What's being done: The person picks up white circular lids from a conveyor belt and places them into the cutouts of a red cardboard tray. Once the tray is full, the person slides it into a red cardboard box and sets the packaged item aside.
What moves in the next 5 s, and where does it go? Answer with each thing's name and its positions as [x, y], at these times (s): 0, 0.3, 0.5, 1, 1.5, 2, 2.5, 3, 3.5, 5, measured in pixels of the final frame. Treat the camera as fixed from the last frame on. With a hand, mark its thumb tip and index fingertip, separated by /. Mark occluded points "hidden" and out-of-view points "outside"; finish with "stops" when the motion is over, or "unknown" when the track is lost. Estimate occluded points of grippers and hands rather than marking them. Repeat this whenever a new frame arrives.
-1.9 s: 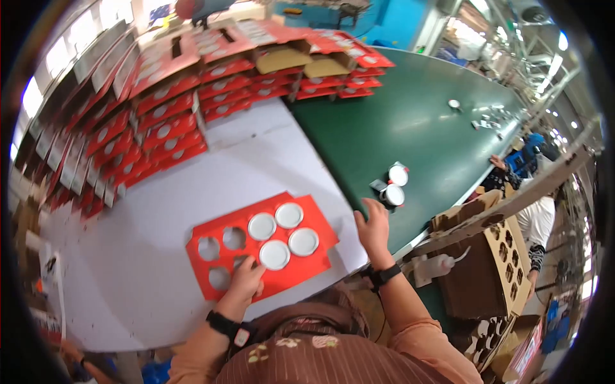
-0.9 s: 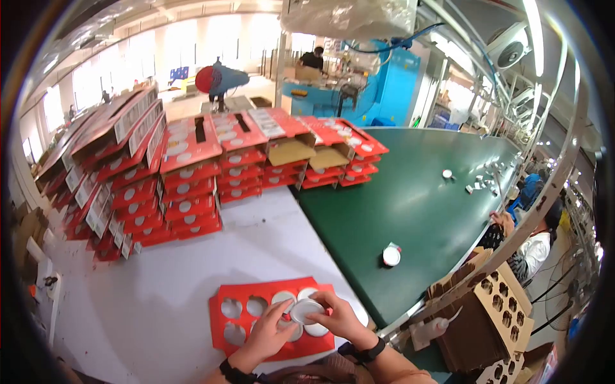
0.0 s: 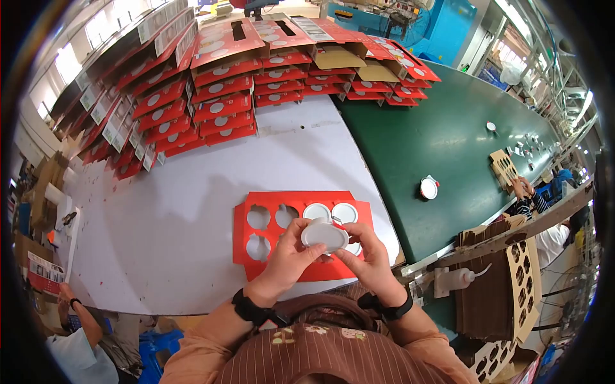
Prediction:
white round lid with tag: [324, 237] [329, 240] [335, 238] [343, 243] [331, 231] [308, 224] [299, 230] [301, 231] [297, 230] [292, 216]
white round lid with tag: [429, 189] [429, 189] [429, 189] [429, 189] [429, 189] [429, 189] [429, 189] [429, 189] [429, 189] [335, 220]
red cardboard tray with cutouts: [301, 235] [301, 235] [301, 235] [301, 235] [301, 234] [303, 242] [313, 244] [314, 247] [312, 244] [308, 232]
left hand: [322, 244]/[319, 225] [318, 247]/[318, 227] [322, 249]/[324, 225] [326, 255]/[333, 231] [278, 213]/[272, 212] [277, 224]/[274, 226] [281, 232]/[281, 234] [292, 238]/[285, 235] [290, 239]/[281, 228] [309, 230]/[305, 208]
right hand: [337, 254]/[342, 228] [344, 246]/[353, 210] [341, 247]/[343, 228] [345, 252]/[346, 235] [340, 228]/[339, 222] [315, 220]/[320, 215] [305, 226]/[310, 221] [311, 231]/[311, 218] [314, 245]/[307, 224] [336, 224]/[342, 208]

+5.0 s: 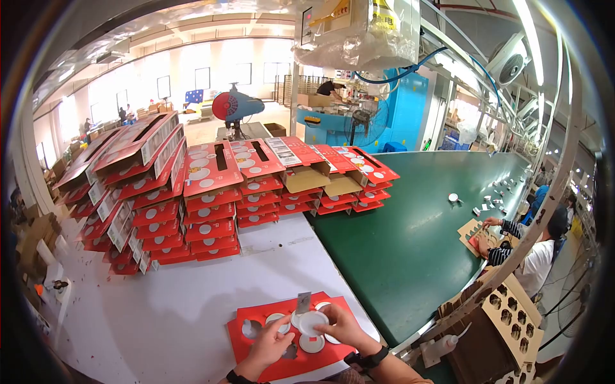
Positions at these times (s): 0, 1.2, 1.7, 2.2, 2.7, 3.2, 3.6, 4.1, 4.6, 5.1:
white round lid with tag: [312, 324] [305, 340] [308, 357] [313, 360] [302, 354] [300, 345] [292, 348] stops
left hand: [291, 333]/[287, 317] [296, 343]/[294, 330] [303, 356]/[303, 344] [307, 366]/[314, 342] [296, 356]/[293, 342] [272, 352]/[268, 349] [276, 356]/[271, 351] [285, 361]/[278, 352] [285, 360]/[278, 353] [286, 356]/[281, 349]
right hand: [314, 326]/[317, 314] [312, 349]/[310, 330] [320, 345]/[313, 340] [311, 343]/[304, 345] [309, 357]/[309, 351] [304, 343]/[308, 338] [296, 345]/[303, 340] [298, 346]/[308, 341] [297, 345]/[303, 339] [301, 342]/[305, 335]

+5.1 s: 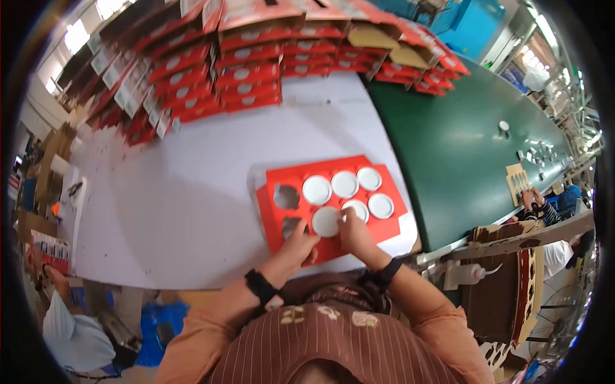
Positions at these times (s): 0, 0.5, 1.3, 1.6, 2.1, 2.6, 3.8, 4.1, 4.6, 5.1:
left hand: [318, 236]/[313, 226] [318, 236]/[309, 223] [327, 240]/[316, 224] [326, 234]/[321, 223] [323, 232]/[317, 221] [261, 209]/[256, 199] [221, 220]/[209, 206] stops
right hand: [338, 221]/[343, 213] [341, 221]/[343, 215] [346, 226]/[347, 221] [350, 230]/[352, 209] [347, 246]/[336, 224] [432, 213]/[436, 203] [430, 219]/[431, 208] stops

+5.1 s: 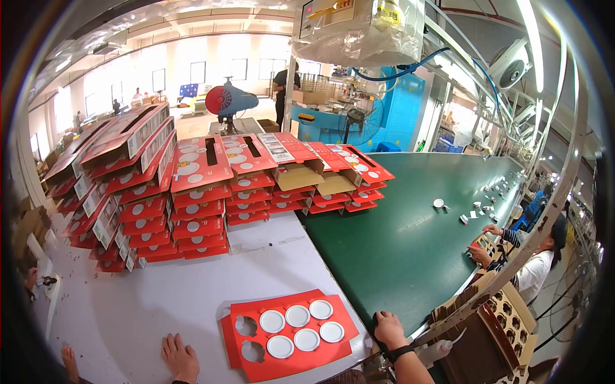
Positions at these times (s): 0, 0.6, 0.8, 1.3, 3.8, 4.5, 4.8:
right hand: [379, 325]/[377, 314] [379, 326]/[375, 314] [378, 326]/[376, 315] [377, 327]/[374, 316] [373, 330]/[368, 322] [371, 332]/[366, 324] [381, 327]/[375, 319]

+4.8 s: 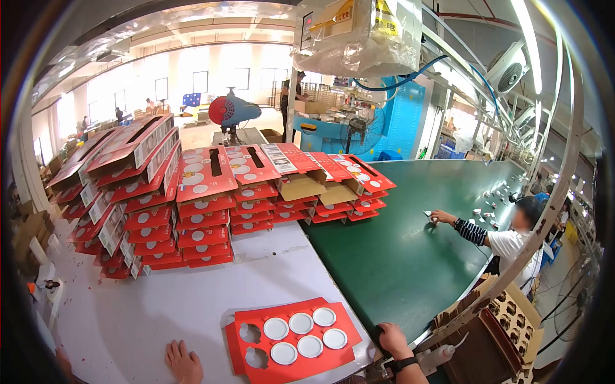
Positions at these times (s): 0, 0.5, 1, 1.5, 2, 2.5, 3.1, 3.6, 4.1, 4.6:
right hand: [384, 333]/[378, 326] [387, 332]/[381, 325] [385, 333]/[379, 326] [384, 334]/[378, 326] [383, 335]/[377, 327] [382, 336]/[376, 328] [411, 311]/[405, 295] outside outside outside

